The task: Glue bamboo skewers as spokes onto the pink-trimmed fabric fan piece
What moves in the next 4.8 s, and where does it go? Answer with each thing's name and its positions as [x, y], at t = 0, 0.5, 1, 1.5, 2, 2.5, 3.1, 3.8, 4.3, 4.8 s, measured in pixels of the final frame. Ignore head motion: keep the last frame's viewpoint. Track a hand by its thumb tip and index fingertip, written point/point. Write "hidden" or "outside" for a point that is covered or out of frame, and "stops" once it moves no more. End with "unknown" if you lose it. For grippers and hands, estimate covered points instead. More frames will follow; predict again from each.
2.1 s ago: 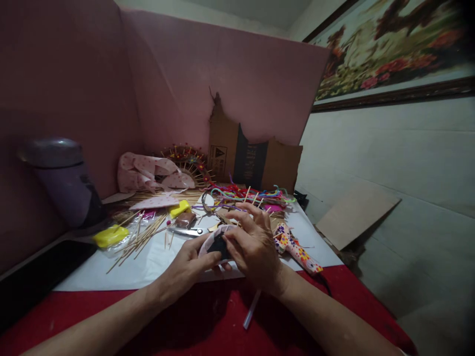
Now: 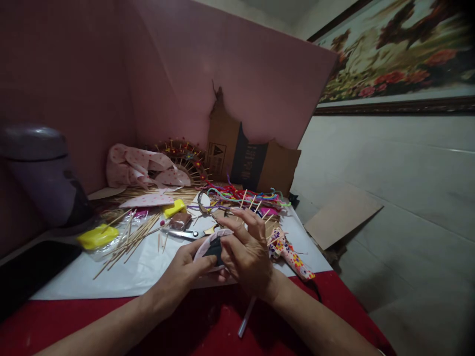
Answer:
pink-trimmed fan piece with spokes: [213, 249] [204, 223] [212, 231] [193, 216] [196, 221] [198, 220] [199, 224] [200, 227] stops
floral hot glue gun: [286, 250] [286, 250] [286, 250] [283, 248] [283, 247] [284, 248] [288, 237] [302, 229] [300, 228] [316, 217]
brown cardboard scrap: hidden [268, 224] [268, 224] [268, 224] [268, 224] [268, 224] [263, 230] [271, 228] [273, 240] [273, 240]
left hand: [222, 255]/[228, 245] [199, 231]/[200, 224] [210, 234]/[216, 231] [190, 219]/[192, 216] [192, 221]/[196, 220] [195, 223]/[196, 221] [193, 226]/[197, 225] [198, 229]/[198, 227] [199, 230]/[201, 228] [200, 231]/[202, 230]
right hand: [226, 246]/[219, 246] [236, 235]/[239, 238] [239, 225]/[236, 242] [291, 241]/[288, 236] [291, 255]/[286, 244] [290, 258]/[287, 245] [288, 245]/[291, 234] [303, 232]/[296, 227] [304, 231]/[294, 227] [319, 229]/[313, 225]

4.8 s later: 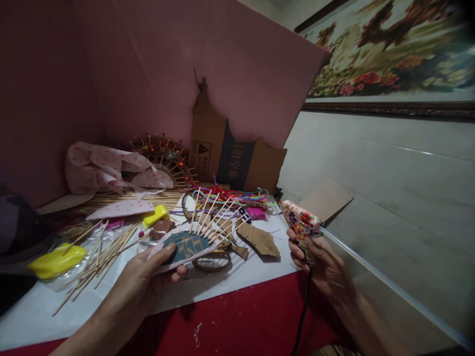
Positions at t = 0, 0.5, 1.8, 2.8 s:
pink-trimmed fan piece with spokes: [185, 246] [184, 247] [186, 247] [252, 221]
floral hot glue gun: [301, 223] [300, 222] [304, 219] [325, 235]
left hand: [184, 249]/[186, 247] [182, 249]/[184, 247] [182, 250]/[183, 250] [251, 223]/[250, 221]
right hand: [304, 239]/[299, 234] [298, 228]/[296, 231] [295, 227]/[294, 235] [318, 238]/[308, 241]

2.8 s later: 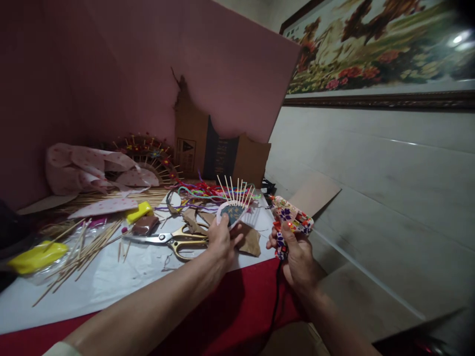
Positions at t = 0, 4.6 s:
pink-trimmed fan piece with spokes: [232, 214] [173, 237]
floral hot glue gun: [290, 221] [213, 234]
left hand: [230, 215]/[230, 214] [175, 241]/[180, 240]
right hand: [285, 224]/[278, 228] [201, 245]/[201, 262]

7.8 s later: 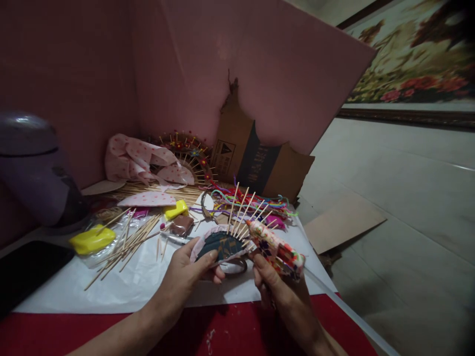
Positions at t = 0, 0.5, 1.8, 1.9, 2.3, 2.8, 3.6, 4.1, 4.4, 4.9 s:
pink-trimmed fan piece with spokes: [220, 246] [211, 236] [204, 222] [204, 221] [208, 239] [224, 248] [225, 267] [228, 289] [231, 299] [230, 299]
floral hot glue gun: [278, 251] [300, 243] hidden hidden [287, 272] stops
bamboo skewer: hidden hidden [107, 227] [102, 231] [188, 134] [270, 214] [254, 203] [258, 204] [253, 227] [254, 231]
left hand: [220, 250]/[222, 248] [211, 239]/[211, 237] unknown
right hand: [258, 259]/[260, 280] [292, 257]/[292, 254] [122, 240]/[128, 243] [119, 234]/[127, 237] [184, 147]/[179, 161] [271, 221]/[267, 230] [251, 215]/[260, 225] [274, 198]/[279, 196] [256, 237]/[260, 237] [255, 239]/[263, 239]

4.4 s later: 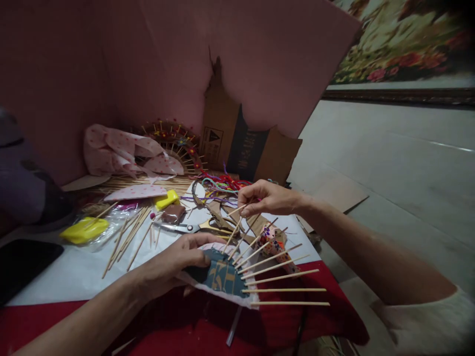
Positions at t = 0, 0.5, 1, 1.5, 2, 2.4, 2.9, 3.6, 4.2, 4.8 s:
bamboo skewer: [239, 209] [240, 212] [240, 209] [262, 186] [289, 157] [251, 201] [229, 225] [225, 233] stops
right hand: [242, 217]/[246, 217] [242, 220]/[250, 219] [241, 221]/[246, 221] [240, 212]/[236, 213] [286, 155]/[276, 170] [237, 220]/[243, 213] [235, 220]/[234, 222] [231, 219]/[237, 224] [238, 211]/[237, 227] [235, 217]/[232, 224]

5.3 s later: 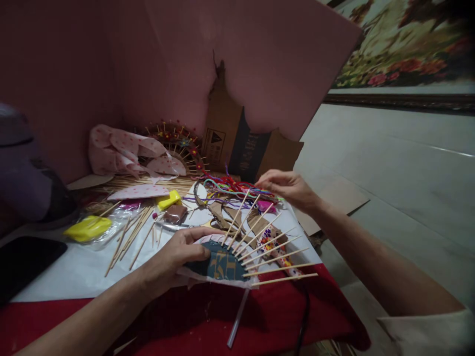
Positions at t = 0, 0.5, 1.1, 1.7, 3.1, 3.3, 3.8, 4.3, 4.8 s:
pink-trimmed fan piece with spokes: [220, 262] [220, 254] [218, 254] [218, 252] [218, 238] [218, 249] [220, 254] stops
bamboo skewer: [260, 191] [292, 170] [336, 141] [279, 221] [193, 193] [188, 215] [182, 215] stops
left hand: [214, 254]/[226, 236] [210, 243]/[221, 225] [216, 241]/[222, 230] [216, 234]/[221, 234] [210, 232]/[209, 229] [201, 225]/[209, 224] [205, 225]/[201, 229] stops
right hand: [259, 192]/[254, 194] [232, 227]/[234, 225] [318, 151]/[339, 131] [261, 241]/[263, 228] [219, 237]/[221, 243] [222, 244]/[226, 247] [225, 247]/[224, 249] [225, 247]/[222, 248] [223, 247]/[220, 247]

